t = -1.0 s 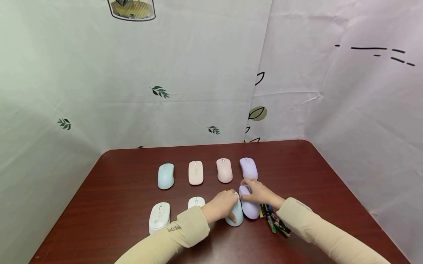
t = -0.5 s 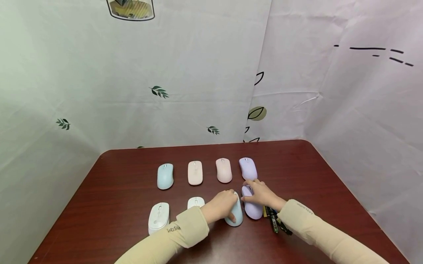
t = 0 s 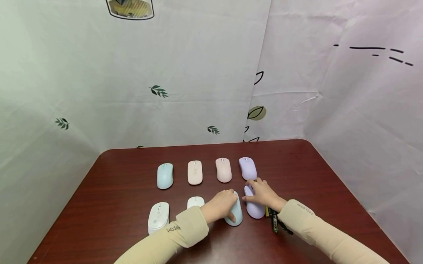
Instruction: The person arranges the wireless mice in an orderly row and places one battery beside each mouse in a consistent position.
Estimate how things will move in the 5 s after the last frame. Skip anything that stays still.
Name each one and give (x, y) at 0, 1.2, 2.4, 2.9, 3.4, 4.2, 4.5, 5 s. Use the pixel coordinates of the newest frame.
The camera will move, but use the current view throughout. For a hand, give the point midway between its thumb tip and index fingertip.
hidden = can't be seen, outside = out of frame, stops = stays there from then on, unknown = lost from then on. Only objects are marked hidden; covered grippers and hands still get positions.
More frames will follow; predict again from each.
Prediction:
left hand: (232, 216) (232, 216) (230, 217) (233, 213) (241, 211) (265, 199) (272, 193) (272, 200)
right hand: (243, 195) (246, 196) (245, 196) (251, 186) (262, 180) (297, 170) (303, 171) (306, 176)

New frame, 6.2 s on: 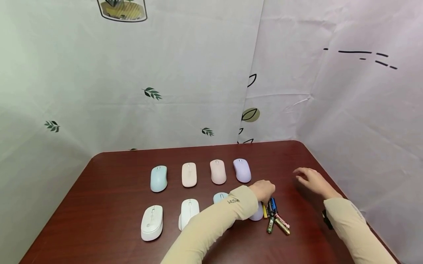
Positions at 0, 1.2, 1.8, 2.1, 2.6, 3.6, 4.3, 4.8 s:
black battery: hidden (269, 192) (238, 188) (223, 189) (192, 191) (144, 196) stops
left hand: (266, 201) (270, 198) (239, 194) (223, 192) (192, 194) (143, 199) stops
right hand: (295, 177) (286, 175) (258, 172) (244, 175) (225, 179) (163, 178) (149, 179) (149, 181)

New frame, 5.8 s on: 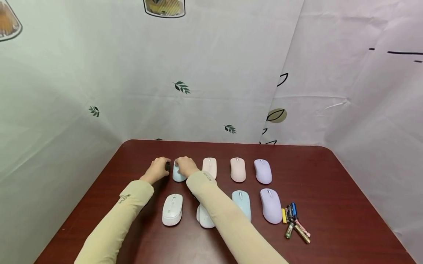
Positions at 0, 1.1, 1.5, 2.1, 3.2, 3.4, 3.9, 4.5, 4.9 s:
left hand: (165, 168) (166, 170) (166, 170) (168, 168) (223, 178) (234, 188) (274, 206) (289, 234) (292, 236)
right hand: (172, 170) (172, 170) (171, 172) (179, 166) (248, 150) (264, 151) (290, 171) (301, 178) (302, 180)

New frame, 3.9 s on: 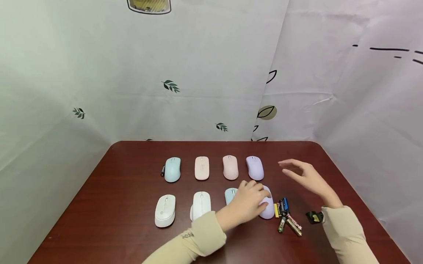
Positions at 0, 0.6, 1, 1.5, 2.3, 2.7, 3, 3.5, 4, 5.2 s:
green and silver battery: (282, 225) hidden hidden hidden hidden hidden hidden hidden hidden (247, 201)
left hand: (266, 203) (281, 229) (284, 232) (287, 233) (285, 228) (285, 228) (284, 231) (284, 230) (285, 234) (247, 202)
right hand: (281, 168) (292, 174) (293, 176) (292, 177) (292, 178) (293, 179) (292, 180) (292, 180) (289, 180) (252, 177)

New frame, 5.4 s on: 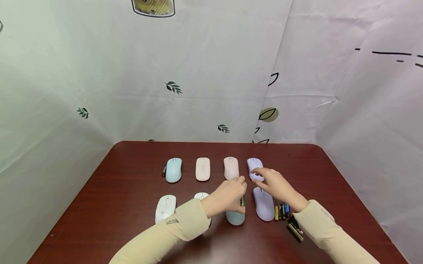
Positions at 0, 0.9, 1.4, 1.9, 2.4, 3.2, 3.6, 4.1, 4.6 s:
green and silver battery: (242, 200) (211, 197) (194, 192) (190, 189) (186, 192) (191, 190) (191, 171) hidden hidden
left hand: (241, 203) (209, 200) (189, 196) (186, 192) (183, 195) (188, 192) (187, 178) (187, 171) (191, 168)
right hand: (250, 179) (235, 177) (223, 173) (204, 162) (197, 164) (197, 171) stops

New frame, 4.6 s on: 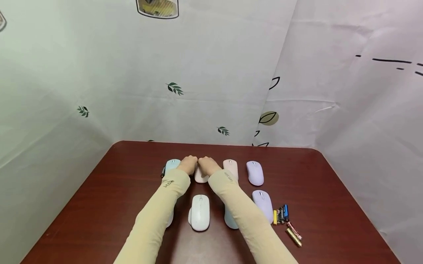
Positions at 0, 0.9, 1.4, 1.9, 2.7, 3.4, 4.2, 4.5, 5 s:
left hand: (191, 169) (190, 168) (189, 164) (198, 159) (245, 180) (284, 223) (299, 240) (300, 240) (302, 244)
right hand: (198, 173) (196, 172) (195, 167) (208, 158) (265, 148) (292, 159) (297, 168) stops

